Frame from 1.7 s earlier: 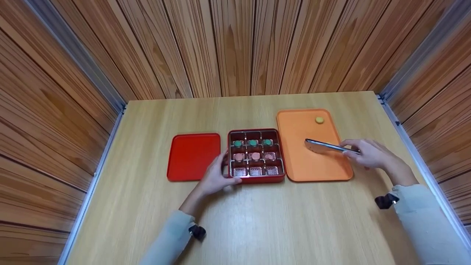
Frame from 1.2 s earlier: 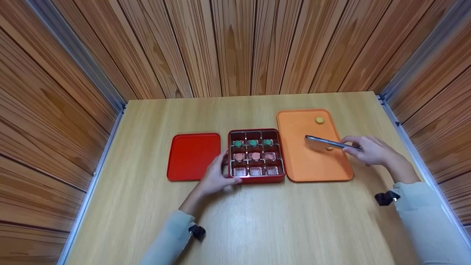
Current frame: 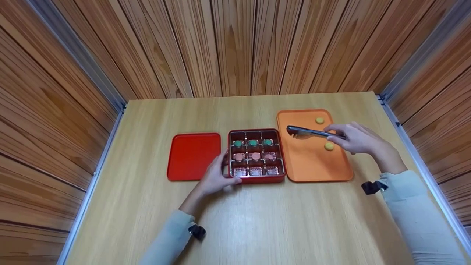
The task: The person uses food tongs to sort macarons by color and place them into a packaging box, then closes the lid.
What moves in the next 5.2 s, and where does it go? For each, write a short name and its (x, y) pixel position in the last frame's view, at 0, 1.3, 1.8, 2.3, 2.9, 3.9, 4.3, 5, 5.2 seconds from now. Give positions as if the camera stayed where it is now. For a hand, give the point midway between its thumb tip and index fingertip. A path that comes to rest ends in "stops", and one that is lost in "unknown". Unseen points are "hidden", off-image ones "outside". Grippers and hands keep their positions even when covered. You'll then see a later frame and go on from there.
metal food tongs: (316, 132) (284, 141) (270, 148) (262, 156) (259, 160) (260, 158) (272, 149) (291, 136) (295, 132)
right hand: (328, 139) (296, 145) (282, 150) (275, 157) (272, 161) (274, 159) (283, 151) (301, 140) (306, 137)

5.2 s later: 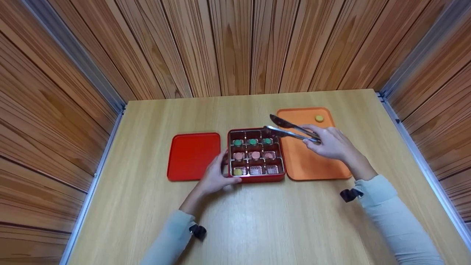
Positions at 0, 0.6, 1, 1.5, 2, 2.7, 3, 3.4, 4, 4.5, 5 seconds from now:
metal food tongs: (294, 131) (311, 120) (318, 118) (329, 117) (334, 121) (335, 122) (337, 123) (337, 123) (337, 121) (335, 121) (328, 124)
right hand: (306, 136) (319, 124) (326, 121) (335, 120) (342, 124) (341, 126) (342, 128) (343, 128) (343, 128) (340, 128) (334, 130)

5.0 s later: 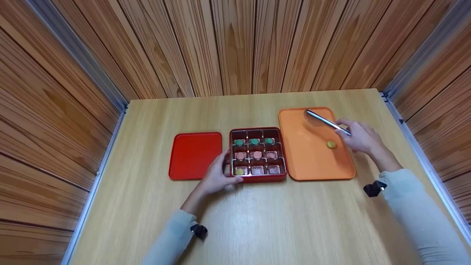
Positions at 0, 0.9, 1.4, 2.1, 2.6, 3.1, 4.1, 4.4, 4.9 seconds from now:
metal food tongs: (330, 124) (307, 130) (299, 137) (284, 154) (278, 160) (278, 162) (286, 153) (297, 148) (317, 144)
right hand: (337, 130) (317, 136) (310, 142) (297, 157) (292, 162) (291, 164) (296, 157) (307, 152) (326, 149)

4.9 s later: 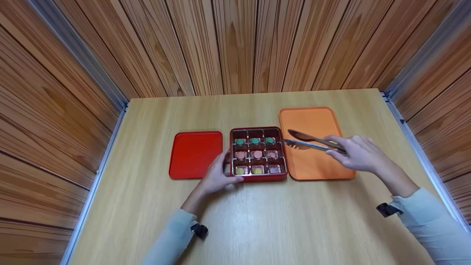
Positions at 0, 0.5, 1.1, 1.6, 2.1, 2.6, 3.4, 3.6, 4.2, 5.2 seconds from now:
metal food tongs: (318, 144) (332, 141) (346, 140) (350, 142) (351, 145) (352, 145) (352, 144) (351, 142) (341, 141) (315, 144)
right hand: (327, 148) (341, 145) (353, 143) (357, 147) (358, 150) (360, 152) (360, 151) (359, 149) (349, 148) (326, 150)

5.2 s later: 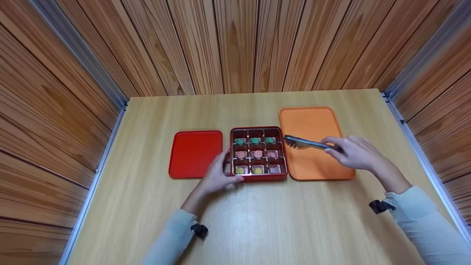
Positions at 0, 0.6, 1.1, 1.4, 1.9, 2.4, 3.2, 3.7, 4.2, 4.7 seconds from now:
metal food tongs: (315, 144) (307, 153) (302, 158) (300, 159) (299, 158) (299, 156) (316, 145) (334, 134) (351, 129) (360, 123)
right hand: (326, 150) (317, 157) (314, 163) (312, 165) (309, 162) (310, 159) (326, 149) (343, 140) (357, 134) (366, 127)

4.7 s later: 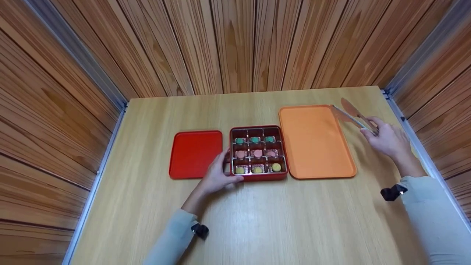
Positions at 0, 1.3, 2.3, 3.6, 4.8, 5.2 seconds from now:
metal food tongs: (360, 121) (362, 129) (360, 133) stops
left hand: (240, 161) (240, 161) (239, 161) (236, 155) (210, 144) (203, 146)
right hand: (366, 125) (365, 131) (362, 134) (353, 122) (297, 117) (280, 114)

